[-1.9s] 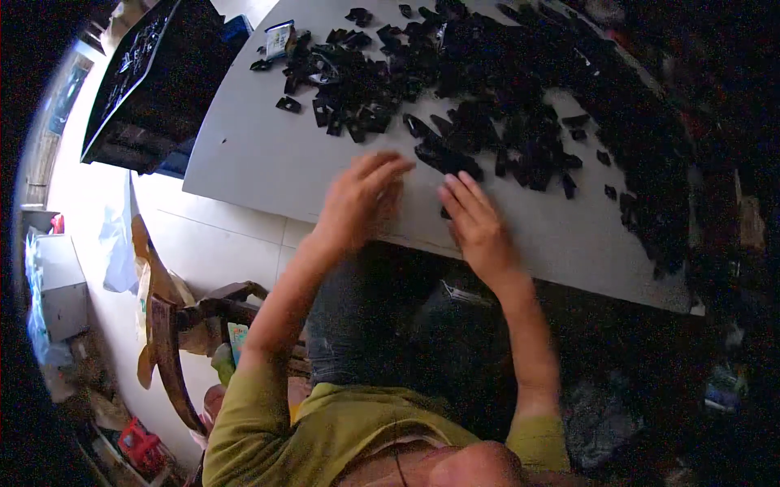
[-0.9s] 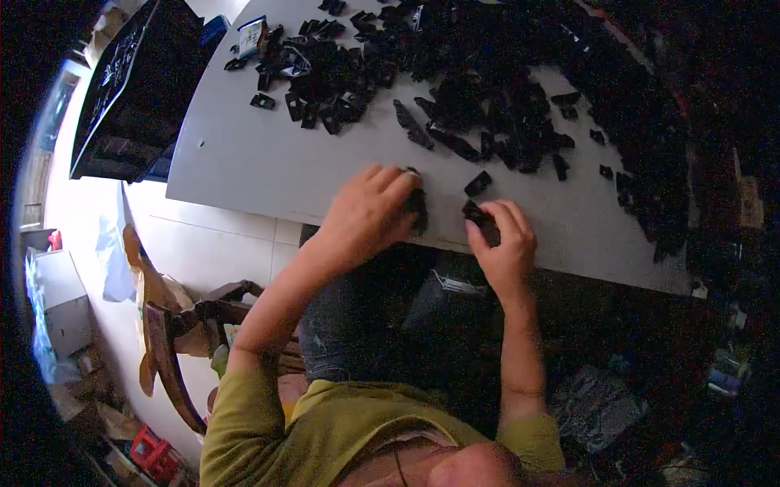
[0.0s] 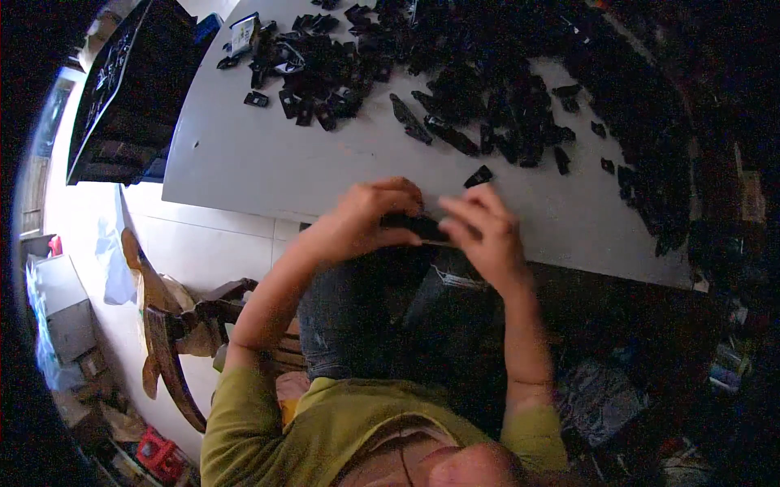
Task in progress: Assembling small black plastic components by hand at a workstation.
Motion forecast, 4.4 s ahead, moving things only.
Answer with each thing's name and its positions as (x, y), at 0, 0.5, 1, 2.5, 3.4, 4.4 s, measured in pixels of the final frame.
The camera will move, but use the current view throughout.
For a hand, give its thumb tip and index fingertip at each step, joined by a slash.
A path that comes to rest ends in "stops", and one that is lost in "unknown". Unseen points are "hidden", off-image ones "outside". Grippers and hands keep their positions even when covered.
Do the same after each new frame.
long black plastic piece: (409, 119) (417, 176) (432, 192) (416, 216) stops
small black plastic clip: (478, 177) (500, 204) (485, 213) hidden hidden hidden
long black plastic piece: (451, 135) (451, 135) (451, 135) (447, 190) (453, 209) (453, 209)
long black plastic piece: hidden hidden hidden (430, 109) (466, 172) (479, 192)
left hand: (403, 231)/(413, 210) (409, 180)/(414, 158) (412, 197)/(420, 180) (434, 198)/(444, 182) (448, 173)/(456, 152) (457, 131)/(465, 108)
right hand: (451, 225)/(449, 203) (496, 203)/(504, 188) (466, 211)/(469, 187) (468, 202)/(469, 177) (496, 183)/(504, 167) (499, 152)/(505, 133)

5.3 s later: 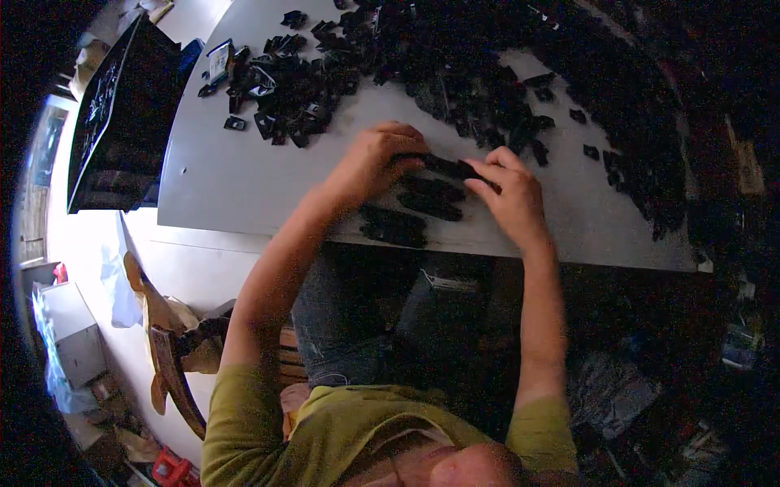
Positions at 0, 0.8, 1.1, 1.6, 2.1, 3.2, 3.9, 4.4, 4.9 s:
long black plastic piece: (434, 164) (445, 177) (445, 177) hidden hidden hidden hidden hidden hidden
long black plastic piece: hidden (420, 101) (426, 144) (436, 157) (453, 186) (453, 186) (453, 186) (453, 186) hidden
long black plastic piece: hidden hidden hidden hidden (446, 96) (497, 220) stops
long black plastic piece: hidden hidden hidden hidden hidden (469, 129) (461, 148) (479, 144) (450, 164)
left hand: (418, 165)/(421, 152) (423, 115)/(423, 94) (429, 155)/(430, 137) (428, 161)/(434, 145) (430, 107)/(444, 91) (450, 142)/(449, 128) (445, 161)/(452, 136) (468, 146)/(466, 127) (442, 173)/(445, 154)
right hand: (470, 182)/(471, 160) (506, 156)/(508, 141) (470, 163)/(467, 142) (460, 169)/(462, 146) (521, 154)/(534, 146) (525, 145)/(531, 141) (528, 134)/(538, 125) (487, 149)/(491, 126) (468, 171)/(467, 147)

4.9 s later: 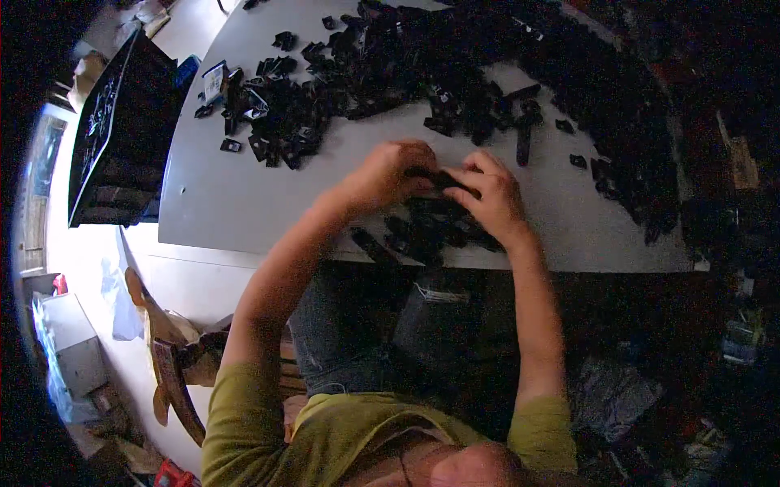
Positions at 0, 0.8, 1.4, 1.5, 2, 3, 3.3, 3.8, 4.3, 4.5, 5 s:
long black plastic piece: (375, 107) (435, 158) (422, 182) (413, 212) hidden hidden hidden hidden hidden hidden hidden
long black plastic piece: hidden hidden hidden hidden hidden (385, 108) (387, 106) (405, 167) (413, 178) stops
small black plastic clip: hidden hidden hidden hidden hidden hidden hidden hidden (423, 99) (439, 120) (456, 142)
left hand: (427, 188)/(430, 169) (415, 153)/(430, 140) (413, 189)/(411, 176) (403, 205)/(402, 192) (374, 98)/(380, 82) (397, 182)/(401, 164) (376, 117)/(377, 96) (395, 175)/(399, 157) (390, 102)/(387, 77) (383, 94)/(385, 68) (385, 152)/(387, 131)
right hand: (453, 185)/(451, 161) (455, 166)/(460, 149) (439, 195)/(440, 171) (433, 211)/(433, 186) (447, 156)/(444, 140) (424, 171)/(428, 152) (428, 116)/(440, 102) (443, 179)/(445, 157) (420, 111)/(428, 92) (437, 120)/(439, 101) (447, 144)/(455, 130)

